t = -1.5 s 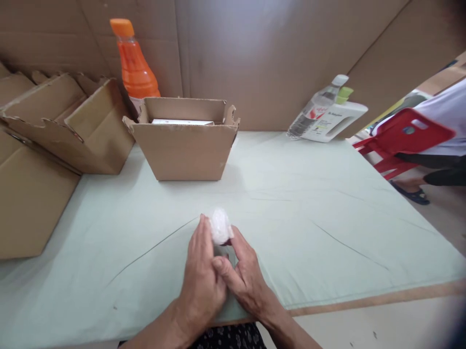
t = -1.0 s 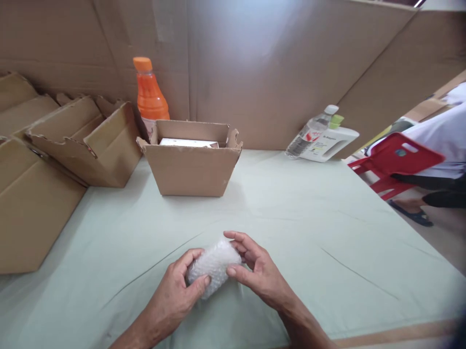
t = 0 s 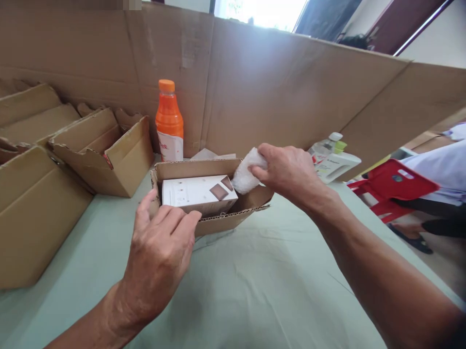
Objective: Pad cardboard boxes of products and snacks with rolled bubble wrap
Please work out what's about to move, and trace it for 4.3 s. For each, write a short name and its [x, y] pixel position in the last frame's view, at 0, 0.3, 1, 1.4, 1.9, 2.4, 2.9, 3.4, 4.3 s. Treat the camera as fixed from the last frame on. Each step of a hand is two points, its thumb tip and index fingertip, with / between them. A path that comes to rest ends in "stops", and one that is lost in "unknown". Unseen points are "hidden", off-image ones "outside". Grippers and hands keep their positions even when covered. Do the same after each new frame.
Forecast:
bubble wrap roll: [249, 172] [248, 180] [241, 181] [239, 183] [237, 184] [238, 177] [185, 187] [68, 168] [62, 171]
open cardboard box with white product carton: [204, 199] [204, 199] [203, 199] [201, 200] [201, 201] [205, 197] [145, 225] [45, 223] [51, 220]
left hand: [187, 221]/[198, 219] [186, 223]/[199, 221] [187, 228]/[200, 225] [187, 231]/[201, 229] [186, 233]/[198, 220] [184, 228]/[171, 202] [126, 293]/[103, 265] [80, 298]/[34, 284] [84, 291]/[46, 274]
right hand: [254, 167]/[258, 165] [253, 179]/[254, 174] [240, 180]/[248, 182] [239, 176]/[235, 175] [246, 179]/[247, 182] [239, 219]/[241, 201] [197, 227]/[195, 211] [118, 242]/[117, 216] [120, 243]/[109, 246]

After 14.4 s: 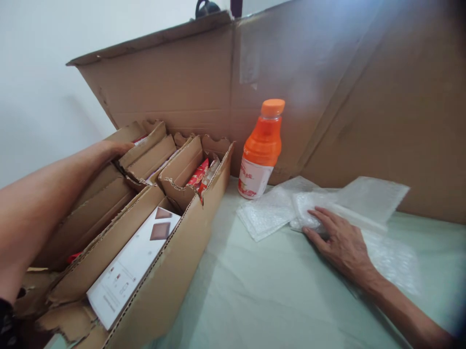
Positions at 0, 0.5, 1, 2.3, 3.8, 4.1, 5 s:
open cardboard box with white product carton: [135, 271] [135, 271] [135, 271] [135, 271] [183, 341] outside [259, 300]
folded bubble wrap piece: hidden hidden [177, 125] [323, 198] stops
long bubble wrap strip: [379, 252] [379, 252] [379, 252] [394, 250] [364, 253] [364, 253] outside
right hand: [305, 225]/[306, 211] [306, 225]/[307, 211] [312, 225]/[306, 214] [338, 262]/[329, 238] outside outside outside

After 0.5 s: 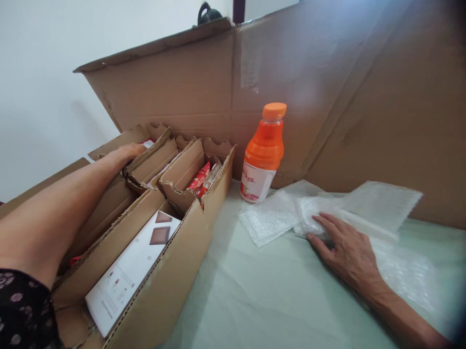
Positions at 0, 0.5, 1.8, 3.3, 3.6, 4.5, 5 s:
open cardboard box with white product carton: [135, 276] [135, 276] [135, 276] [183, 347] outside [258, 306] outside
folded bubble wrap piece: hidden [177, 130] [328, 202] stops
long bubble wrap strip: [390, 264] [390, 264] [407, 260] [374, 262] [374, 262] outside outside
left hand: [154, 145]/[148, 140] [158, 114]/[164, 115] [317, 261]/[329, 243] outside outside/[175, 330] outside/[204, 308] outside/[232, 308]
right hand: [311, 230]/[312, 216] [317, 231]/[310, 219] [346, 271]/[335, 245] outside outside unknown

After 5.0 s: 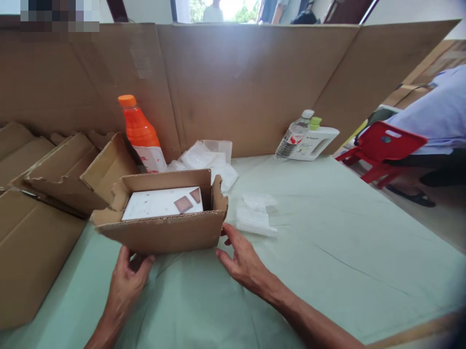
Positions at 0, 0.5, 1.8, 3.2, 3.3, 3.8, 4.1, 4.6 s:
open cardboard box with white product carton: [165, 217] [184, 196] stops
long bubble wrap strip: [255, 215] [255, 215] [233, 310] [215, 298] [213, 307] [207, 305] [205, 272] [203, 273]
left hand: [154, 251]/[143, 240] [160, 246]/[147, 226] outside [197, 336]/[207, 322] [184, 348]/[197, 335] outside [187, 330]/[191, 292] [190, 345]/[203, 323]
right hand: [220, 249]/[215, 220] [248, 217]/[247, 207] [238, 252]/[232, 239] [214, 222]/[210, 211] [236, 247]/[227, 233] outside [229, 310]/[227, 291] [227, 325]/[216, 321]

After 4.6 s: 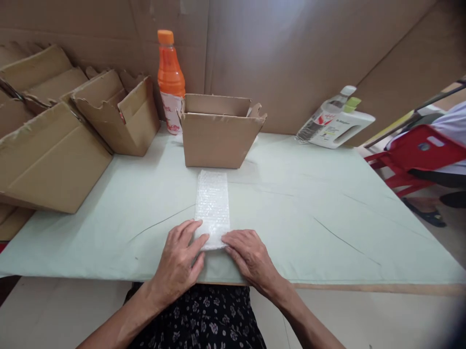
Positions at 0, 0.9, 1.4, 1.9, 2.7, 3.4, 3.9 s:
open cardboard box with white product carton: [219, 134] [219, 134] [219, 134] [219, 134] [203, 178] [204, 185] [199, 189]
long bubble wrap strip: [213, 211] [206, 216] [205, 218] [213, 226] [300, 166] [241, 160] [237, 164]
left hand: [197, 251]/[210, 238] [194, 233]/[200, 219] [192, 221]/[192, 204] [204, 224]/[201, 198] [174, 201]/[192, 201] [181, 206]/[196, 207] [140, 225]/[125, 199]
right hand: [227, 245]/[219, 242] [217, 241]/[212, 230] [216, 232]/[209, 225] [223, 231]/[217, 222] [307, 165]/[301, 156] [242, 156]/[235, 157] [316, 167]/[313, 164]

